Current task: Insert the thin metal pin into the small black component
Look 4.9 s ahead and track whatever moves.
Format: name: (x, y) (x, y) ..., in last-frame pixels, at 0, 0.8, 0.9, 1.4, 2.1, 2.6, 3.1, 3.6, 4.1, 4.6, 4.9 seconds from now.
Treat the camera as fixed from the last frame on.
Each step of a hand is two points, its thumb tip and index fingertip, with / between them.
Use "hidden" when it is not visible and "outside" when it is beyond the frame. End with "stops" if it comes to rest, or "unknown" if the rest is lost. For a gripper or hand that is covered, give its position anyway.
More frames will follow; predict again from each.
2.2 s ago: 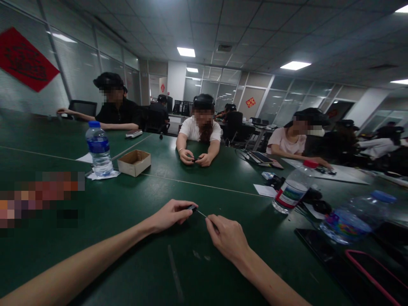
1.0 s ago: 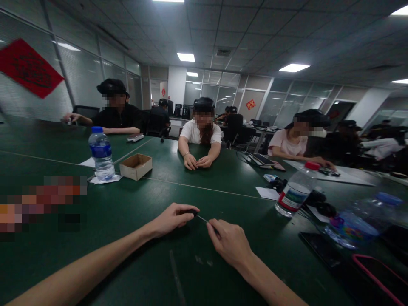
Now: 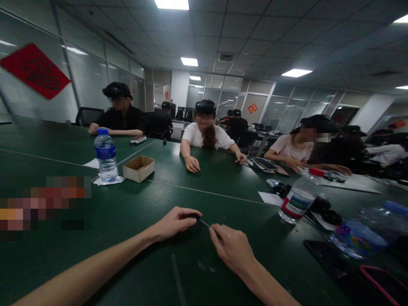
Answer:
small screwdriver with black handle and thin metal shaft: (212, 229) (212, 229) (212, 229) (210, 227) (199, 242) (209, 228) (206, 232) (208, 229) (210, 228) (208, 229) (207, 233)
small black component: (196, 217) (195, 218) (195, 218) (195, 217) (193, 222) (192, 220) (193, 224) (190, 220) (190, 220) (192, 221) (191, 224)
left hand: (197, 221)/(202, 215) (196, 216)/(201, 217) (197, 216)/(202, 217) (197, 215)/(200, 218) (196, 216)/(199, 224) (194, 213)/(196, 216) (196, 221)/(196, 224) (195, 212)/(194, 217) (194, 211)/(194, 216) (196, 214)/(196, 218) (196, 218)/(196, 221)
right hand: (212, 230)/(212, 233) (211, 232)/(209, 230) (212, 232)/(208, 226) (214, 230)/(208, 223) (208, 245)/(200, 237) (213, 231)/(206, 226) (212, 237)/(205, 229) (211, 232)/(206, 230) (210, 231)/(206, 229) (210, 232)/(205, 229) (210, 236)/(204, 233)

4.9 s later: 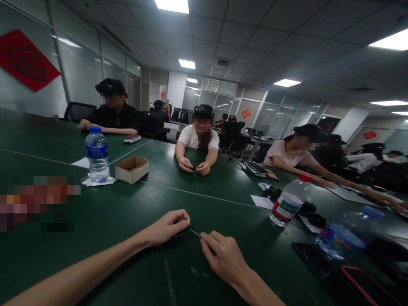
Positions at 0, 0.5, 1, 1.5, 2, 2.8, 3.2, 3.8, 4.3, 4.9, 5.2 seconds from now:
small screwdriver with black handle and thin metal shaft: (201, 236) (203, 238) (203, 235) (199, 236) (199, 242) (201, 237) (204, 234) (207, 234) (210, 232) (208, 232) (215, 234)
small black component: (186, 227) (184, 224) (184, 225) (185, 226) (182, 224) (184, 222) (182, 222) (184, 221) (185, 219) (184, 219) (177, 221)
left hand: (191, 221)/(190, 225) (189, 213)/(189, 219) (189, 214)/(189, 220) (190, 220)/(187, 225) (189, 215)/(188, 218) (186, 216)/(188, 215) (178, 220)/(184, 218) (179, 223)/(188, 213) (180, 225)/(186, 215) (179, 224)/(185, 214) (173, 229)/(178, 217)
right hand: (204, 240)/(198, 237) (202, 240)/(199, 243) (203, 236)/(199, 237) (202, 240)/(198, 237) (199, 243)/(198, 247) (201, 239)/(199, 240) (204, 236)/(200, 227) (208, 237)/(205, 232) (212, 236)/(209, 231) (210, 235)/(207, 230) (217, 242)/(216, 235)

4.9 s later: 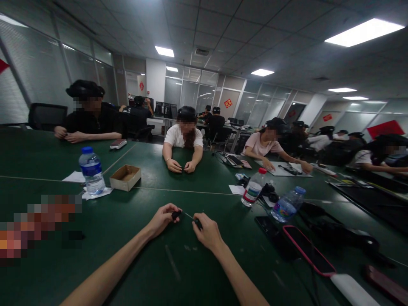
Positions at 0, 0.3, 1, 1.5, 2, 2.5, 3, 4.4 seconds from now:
small screwdriver with black handle and thin metal shaft: (194, 220) (200, 220) (201, 225) (198, 227) (191, 229) stops
small black component: (177, 214) (172, 217) (169, 222) (174, 220) (175, 222) stops
left hand: (173, 218)/(177, 210) (170, 223)/(172, 214) (168, 227)/(170, 217) (169, 225)/(174, 216) (173, 223)/(176, 219) (179, 228)/(182, 220) (176, 226)/(181, 216) (176, 226)/(180, 216)
right hand: (196, 222)/(194, 219) (201, 226)/(200, 221) (201, 231)/(201, 223) (198, 229)/(196, 225) (190, 232)/(190, 228) (191, 232)/(190, 228) stops

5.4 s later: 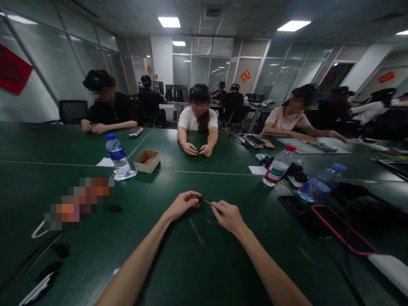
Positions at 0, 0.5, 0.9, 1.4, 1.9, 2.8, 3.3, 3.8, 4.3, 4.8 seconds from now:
small screwdriver with black handle and thin metal shaft: (212, 204) (211, 206) (213, 208) (208, 205) (209, 207) (209, 208) (203, 215) (206, 207) (205, 207) (204, 209)
left hand: (198, 199)/(200, 196) (199, 201)/(201, 200) (200, 198)/(201, 201) (199, 197)/(201, 199) (198, 196)/(200, 199) (200, 197)/(200, 201) (201, 199)/(200, 204) (196, 194)/(196, 199) (197, 195)/(194, 200) (198, 199)/(195, 203)
right hand: (213, 207)/(210, 204) (213, 209)/(210, 207) (213, 210)/(209, 207) (212, 209)/(209, 205) (212, 210)/(209, 204) (211, 212)/(206, 205) (207, 218)/(202, 212) (209, 209)/(205, 206) (209, 210)/(204, 204) (208, 214)/(203, 209)

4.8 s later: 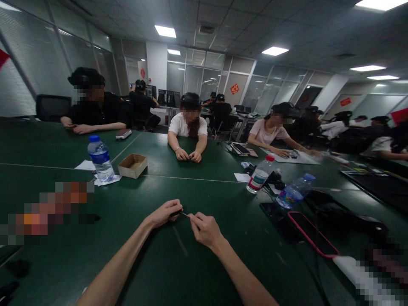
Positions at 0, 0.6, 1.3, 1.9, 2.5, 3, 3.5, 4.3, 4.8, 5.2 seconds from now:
small black component: (177, 212) (178, 210) (178, 209) (177, 207) (119, 189) (107, 189) stops
left hand: (183, 206)/(180, 210) (182, 202)/(179, 207) (182, 202)/(180, 206) (181, 199)/(182, 203) (128, 187)/(124, 191) (117, 186)/(113, 191) stops

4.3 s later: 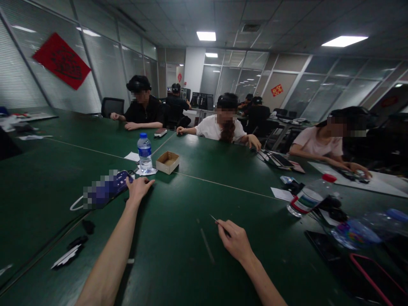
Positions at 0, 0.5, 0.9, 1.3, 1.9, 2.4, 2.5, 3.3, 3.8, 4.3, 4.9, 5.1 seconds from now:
small black component: (147, 182) (146, 181) (146, 181) (146, 181) (146, 181) (146, 181) (146, 181) (146, 181) (159, 180) (180, 195) (214, 217) (214, 217)
left hand: (154, 180)/(150, 183) (153, 179)/(149, 183) (153, 179)/(149, 183) (154, 179)/(149, 183) (153, 180)/(149, 183) (153, 179)/(149, 182) (153, 180)/(149, 183) (154, 180)/(149, 183) (166, 179)/(162, 182) unknown

